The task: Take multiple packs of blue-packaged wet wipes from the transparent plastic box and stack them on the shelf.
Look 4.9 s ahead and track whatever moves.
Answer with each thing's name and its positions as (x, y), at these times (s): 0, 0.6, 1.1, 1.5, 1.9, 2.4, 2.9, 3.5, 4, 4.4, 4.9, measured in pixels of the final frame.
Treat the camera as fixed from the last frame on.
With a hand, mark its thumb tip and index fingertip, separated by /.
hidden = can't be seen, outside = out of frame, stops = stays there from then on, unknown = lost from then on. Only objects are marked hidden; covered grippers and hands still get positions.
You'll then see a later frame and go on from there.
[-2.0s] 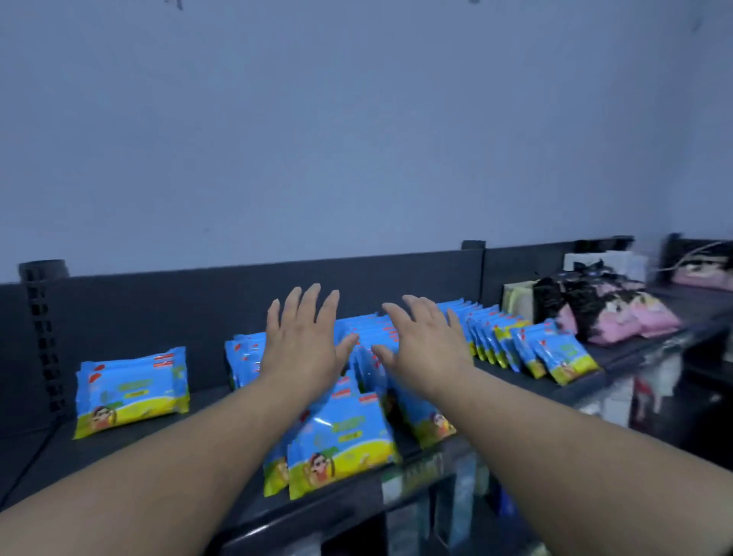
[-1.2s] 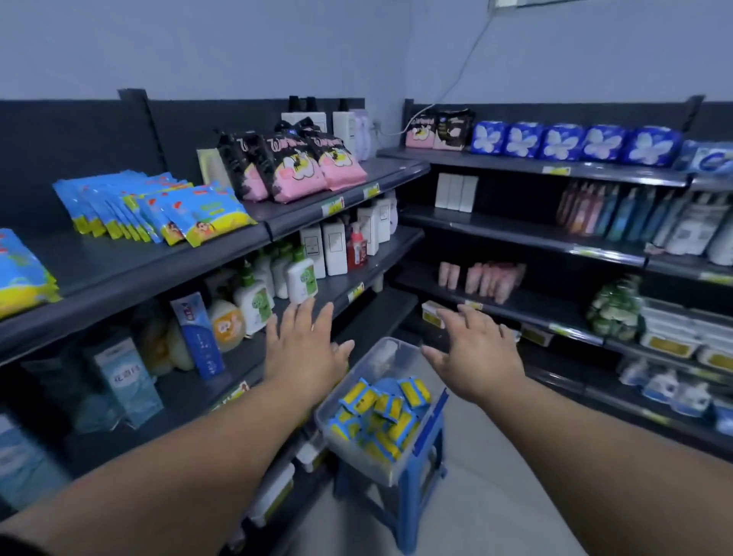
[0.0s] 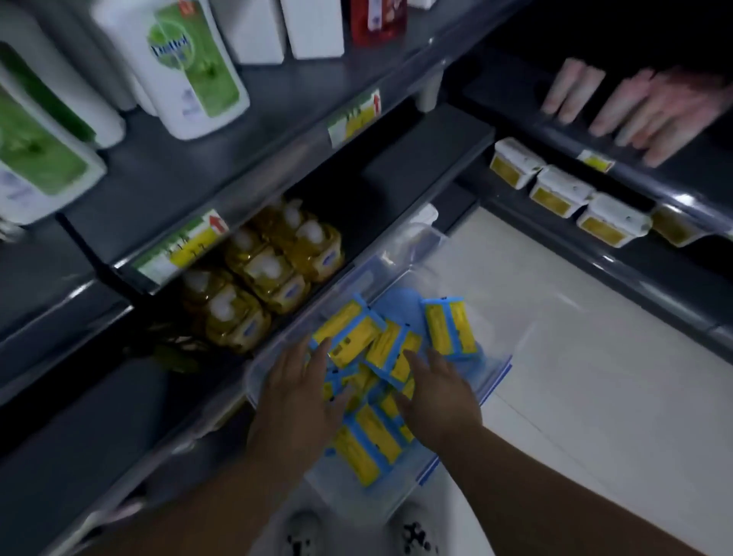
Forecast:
blue and yellow wet wipes pack: (393, 352) (393, 345) (401, 340) (341, 360) (289, 350) (275, 347) (253, 340) hidden hidden hidden hidden
blue and yellow wet wipes pack: hidden hidden hidden hidden (356, 347) (350, 345) (386, 328) outside hidden hidden hidden
left hand: (350, 389)/(325, 344) (357, 378)/(338, 340) (378, 351)/(353, 304) (326, 361)/(312, 330) (275, 357)/(271, 333) (264, 358)/(255, 333) (230, 349)/(226, 315) unknown
right hand: (395, 384)/(406, 341) (406, 372)/(385, 332) (435, 335)/(425, 315) (380, 349)/(373, 332) (337, 365)/(344, 324) (367, 348)/(348, 309) (391, 359)/(396, 319) outside unknown

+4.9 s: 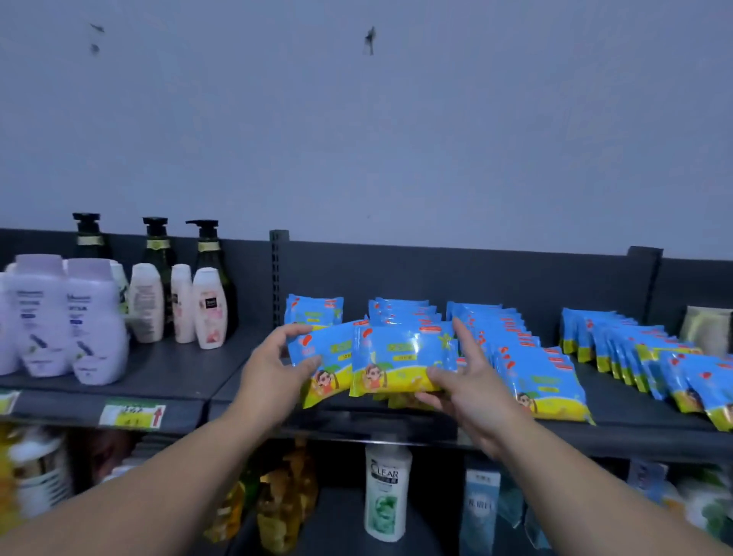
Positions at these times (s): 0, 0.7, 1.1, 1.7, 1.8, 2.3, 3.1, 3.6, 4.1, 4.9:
blue and yellow wet wipes pack: (326, 361) (284, 325) (288, 323) (307, 307) (309, 305) (312, 305) hidden hidden hidden hidden
blue and yellow wet wipes pack: (402, 360) (333, 322) (324, 322) (307, 327) (308, 327) (310, 325) (326, 346) stops
left hand: (320, 358)/(315, 330) (279, 321)/(280, 302) (283, 320)/(287, 303) (304, 328)/(297, 299) (305, 338)/(297, 298) (307, 334)/(296, 292) (577, 379)/(548, 322) outside outside outside
right hand: (424, 374)/(444, 316) (350, 321)/(343, 288) (339, 322)/(338, 297) (324, 331)/(330, 305) (324, 330)/(330, 304) (327, 329)/(333, 296) (594, 384)/(622, 349) outside outside outside

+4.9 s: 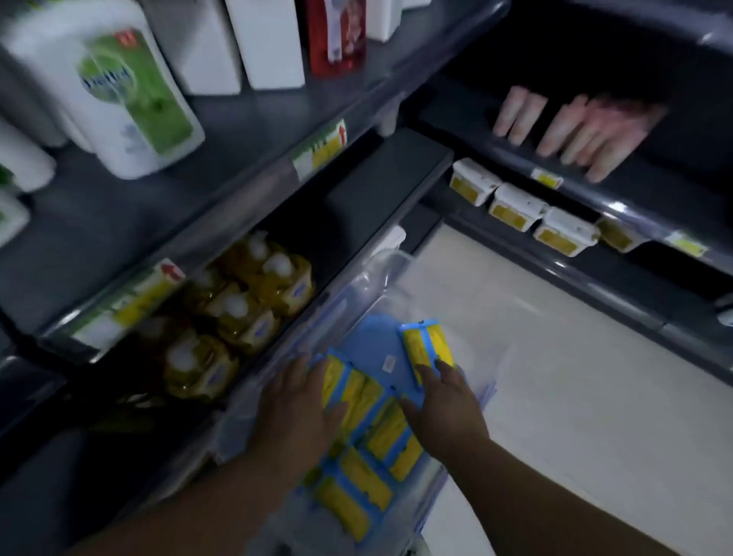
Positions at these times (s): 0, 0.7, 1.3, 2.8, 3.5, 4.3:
left hand: (345, 413)/(321, 386) (385, 415)/(378, 391) (406, 408)/(416, 377) unknown
right hand: (398, 395)/(416, 360) (422, 366)/(419, 324) (444, 359)/(425, 305) unknown

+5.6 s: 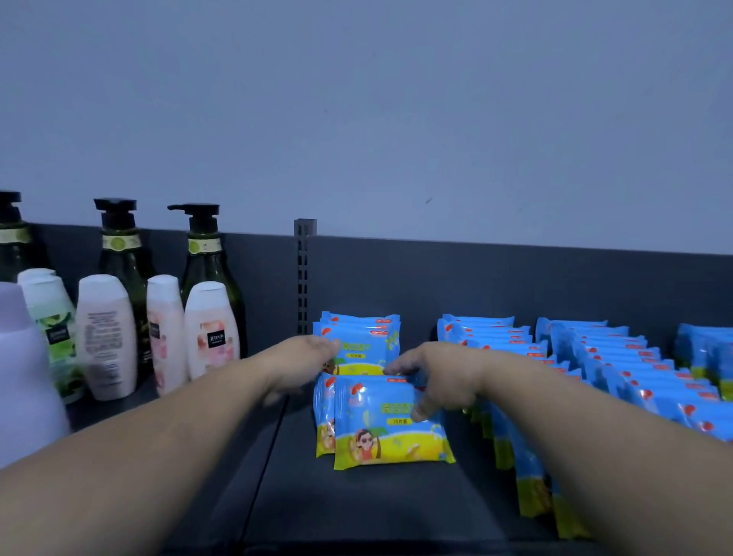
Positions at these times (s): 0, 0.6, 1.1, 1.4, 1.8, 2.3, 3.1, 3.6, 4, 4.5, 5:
blue and yellow wet wipes pack: (389, 424) (380, 419) (362, 388) (359, 375) (363, 375) (387, 385) hidden hidden hidden hidden hidden
blue and yellow wet wipes pack: (325, 413) (320, 419) (359, 349) (357, 338) (359, 339) hidden hidden hidden hidden hidden hidden
left hand: (342, 341)/(345, 357) (367, 423)/(360, 372) (353, 403)/(349, 328) (351, 384)/(340, 319) (362, 393)/(339, 322) (388, 375)/(362, 310) unknown
right hand: (412, 418)/(383, 368) (399, 421)/(381, 352) (375, 392)/(363, 310) (372, 381)/(364, 310) (382, 392)/(377, 313) (406, 378)/(402, 304) unknown

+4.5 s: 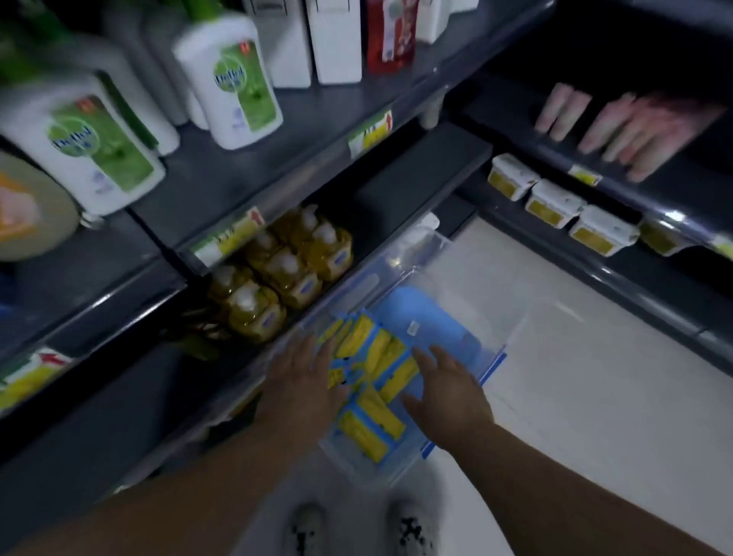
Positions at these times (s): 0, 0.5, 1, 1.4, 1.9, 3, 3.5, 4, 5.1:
blue and yellow wet wipes pack: (371, 424) (371, 424) (361, 413) (348, 391) (320, 368) (276, 313) hidden hidden hidden
blue and yellow wet wipes pack: hidden hidden hidden (368, 425) (355, 420) (368, 351) hidden hidden hidden
left hand: (355, 374)/(327, 327) (343, 389)/(324, 350) (345, 390)/(330, 351) (342, 380)/(329, 357) (316, 362)/(310, 350) (265, 308)/(269, 231) outside unknown
right hand: (398, 388)/(414, 340) (355, 412)/(361, 368) (357, 402)/(362, 392) (352, 367)/(360, 360) (352, 403)/(351, 368) (385, 324)/(384, 300) unknown

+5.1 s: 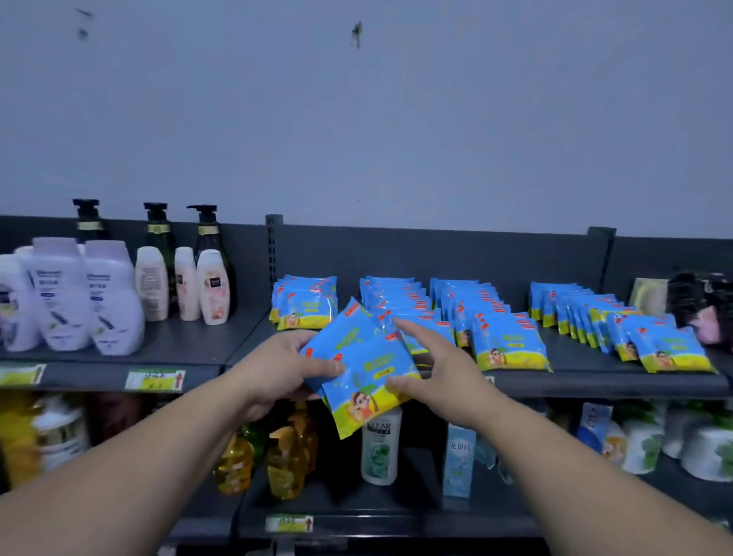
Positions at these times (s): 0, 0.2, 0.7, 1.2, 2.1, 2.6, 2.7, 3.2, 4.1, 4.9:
blue and yellow wet wipes pack: (340, 342) (326, 331) (296, 299) (282, 309) (303, 291) hidden hidden hidden hidden hidden
blue and yellow wet wipes pack: (372, 386) (350, 378) (339, 319) (310, 329) (304, 317) (313, 321) (313, 321) (313, 321) hidden hidden
left hand: (346, 368)/(346, 352) (328, 358)/(330, 343) (297, 307)/(299, 297) (278, 312)/(278, 301) (299, 318)/(297, 286) (316, 305)/(310, 274) (330, 296)/(324, 269) (543, 375)/(535, 334) outside outside
right hand: (388, 381)/(388, 321) (370, 384)/(360, 327) (355, 319)/(345, 280) (324, 327)/(322, 297) (315, 325)/(318, 293) (325, 313)/(333, 279) (337, 300)/(344, 271) (586, 388)/(610, 372) outside outside

